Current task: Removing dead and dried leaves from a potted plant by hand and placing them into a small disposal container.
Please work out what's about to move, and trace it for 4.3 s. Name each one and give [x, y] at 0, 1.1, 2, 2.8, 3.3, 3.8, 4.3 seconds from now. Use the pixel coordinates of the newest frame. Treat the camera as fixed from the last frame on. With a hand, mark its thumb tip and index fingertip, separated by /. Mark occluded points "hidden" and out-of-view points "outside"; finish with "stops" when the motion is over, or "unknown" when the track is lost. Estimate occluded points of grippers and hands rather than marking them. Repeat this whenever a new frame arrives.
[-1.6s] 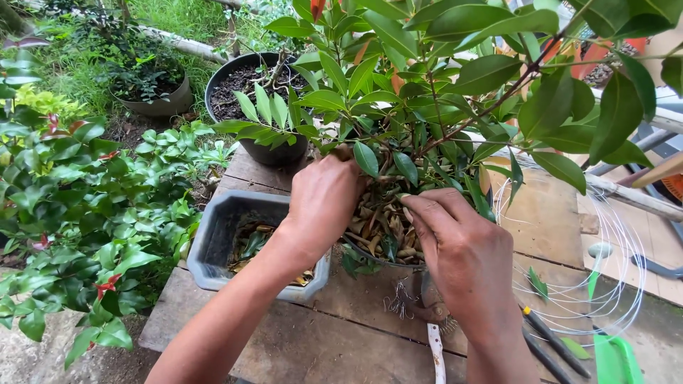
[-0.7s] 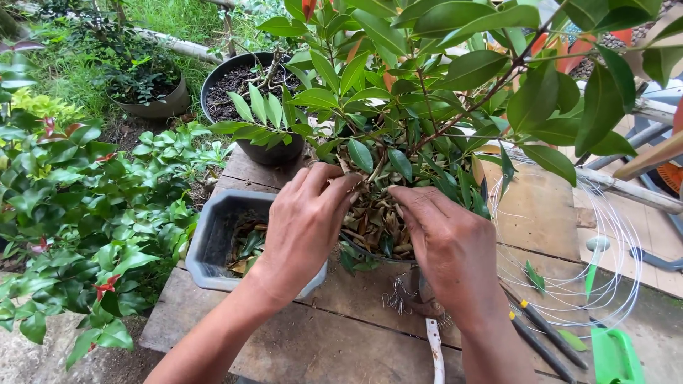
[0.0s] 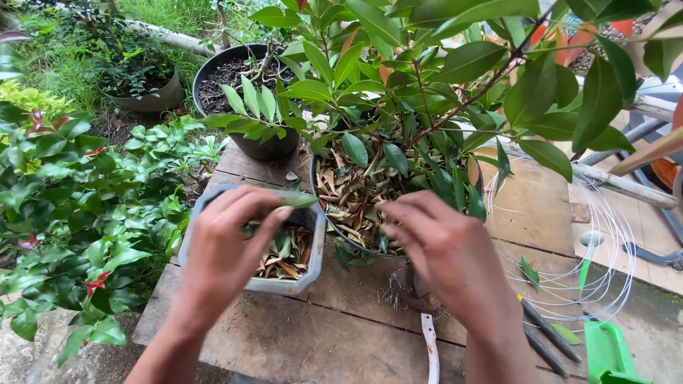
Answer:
left hand: [288, 215]/[287, 199] [341, 213]/[339, 195] [375, 201]/[368, 192] [312, 180]/[315, 166] [310, 187]/[312, 178] stops
right hand: [388, 233]/[381, 208] [378, 214]/[376, 196] [440, 240]/[428, 202] [410, 227]/[393, 196] [476, 244]/[480, 236] [436, 229]/[469, 277] [459, 229]/[448, 228]

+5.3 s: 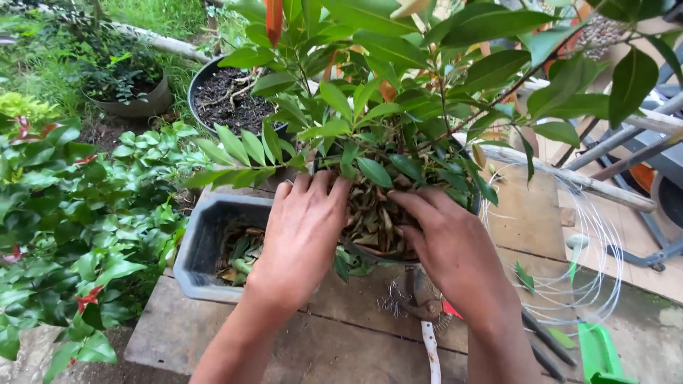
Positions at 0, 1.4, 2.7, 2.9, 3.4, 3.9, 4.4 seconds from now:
dark green fallen leaf: hidden hidden hidden hidden [411, 206] [411, 206] [394, 231]
left hand: [318, 213]/[342, 194] [346, 209]/[358, 202] [362, 229]/[358, 176] [356, 210]/[366, 173] [351, 232]/[355, 187] [358, 249]/[355, 188] [392, 215]/[386, 209]
right hand: [402, 230]/[392, 192] [398, 203]/[398, 192] [395, 183]/[398, 163] [398, 193]/[399, 185] [427, 229]/[419, 216] [434, 233]/[419, 217] [418, 242]/[403, 225]

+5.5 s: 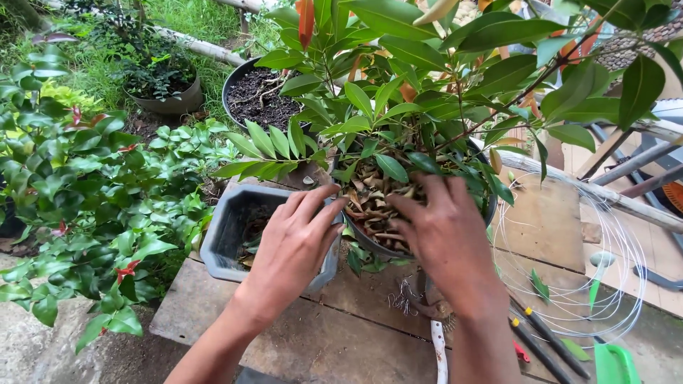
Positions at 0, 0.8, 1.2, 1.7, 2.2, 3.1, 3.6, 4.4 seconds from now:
left hand: [342, 223]/[345, 197] [385, 247]/[389, 215] [398, 240]/[398, 201] [402, 226]/[398, 188] [402, 239]/[400, 219] [388, 208]/[393, 197] [417, 234]/[413, 213] [403, 215]/[407, 204]
right hand: [393, 219]/[395, 196] [424, 216]/[418, 186] [423, 239]/[413, 197] [427, 233]/[416, 197] [440, 216]/[427, 194] [408, 236]/[408, 226] [428, 222]/[432, 210] [432, 208]/[431, 199]

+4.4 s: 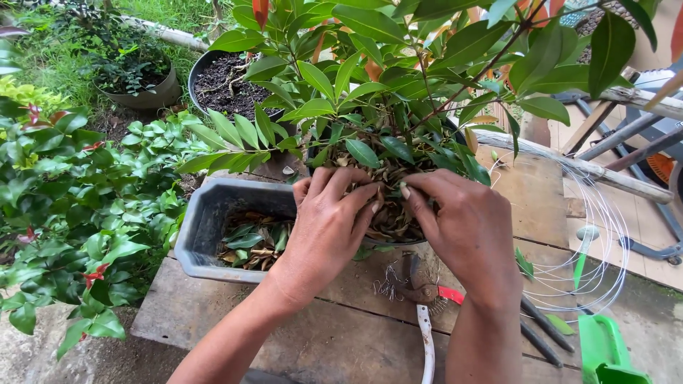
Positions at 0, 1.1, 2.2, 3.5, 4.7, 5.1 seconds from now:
narrow dark green leaf: hidden hidden hidden [347, 187] [362, 186] [368, 201]
left hand: [376, 201]/[379, 189] [363, 223]/[358, 193] [310, 206]/[306, 172] [323, 196]/[320, 176] [349, 235]/[356, 213] [349, 232]/[360, 212]
right hand: [405, 191]/[405, 182] [367, 209]/[366, 203] [367, 208]/[369, 189] [355, 212]/[347, 194] [375, 211]/[377, 200] [383, 198]/[370, 175]

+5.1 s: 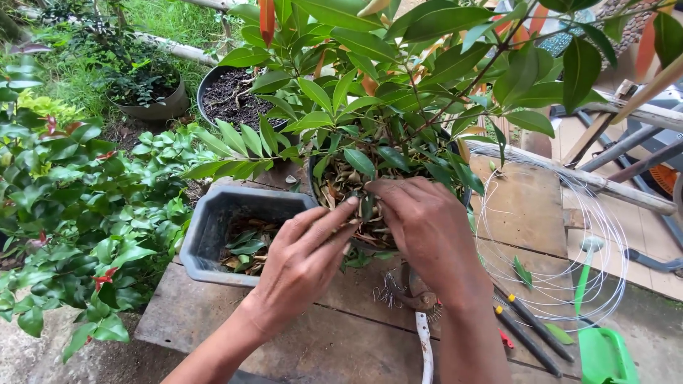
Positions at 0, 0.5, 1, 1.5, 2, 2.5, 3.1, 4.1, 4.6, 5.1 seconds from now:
narrow dark green leaf: [366, 207] [331, 196] hidden hidden hidden hidden hidden hidden hidden hidden
dried brown leaf: hidden hidden hidden hidden [317, 190] [327, 196] [330, 198] hidden hidden hidden
left hand: [348, 237]/[359, 217] [326, 214]/[321, 193] [269, 227]/[262, 207] [329, 187]/[324, 178] [308, 187]/[307, 190] [319, 192]/[318, 189] [358, 227]/[363, 216] [364, 220]/[358, 199] [358, 206]/[365, 192] [341, 203]/[357, 179]
right hand: [381, 205]/[369, 183] [381, 215]/[356, 190] [383, 223]/[371, 203] [378, 231]/[370, 205] [401, 217]/[397, 194] [381, 212]/[379, 200] [395, 206]/[381, 184] [400, 200]/[397, 185] [400, 204]/[396, 189] [387, 202]/[368, 193]

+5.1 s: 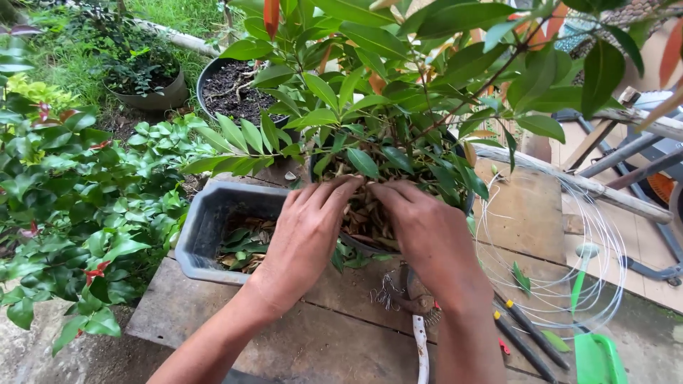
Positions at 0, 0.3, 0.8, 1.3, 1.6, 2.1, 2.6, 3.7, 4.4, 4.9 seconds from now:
left hand: [343, 204]/[360, 179] [335, 200]/[338, 185] [341, 193]/[343, 177] [335, 195]/[340, 184] [335, 194]/[341, 184] [336, 207]/[332, 191] [371, 216]/[367, 182] [354, 200]/[369, 190] [366, 199]/[375, 190] [334, 198]/[354, 179]
right hand: [390, 204]/[371, 194] [369, 223]/[366, 197] [398, 204]/[384, 188] [384, 226]/[389, 218] [394, 207]/[393, 205] [400, 204]/[398, 197] [405, 227]/[404, 193] [400, 230]/[393, 193] [393, 208]/[389, 198] [390, 229]/[384, 198]

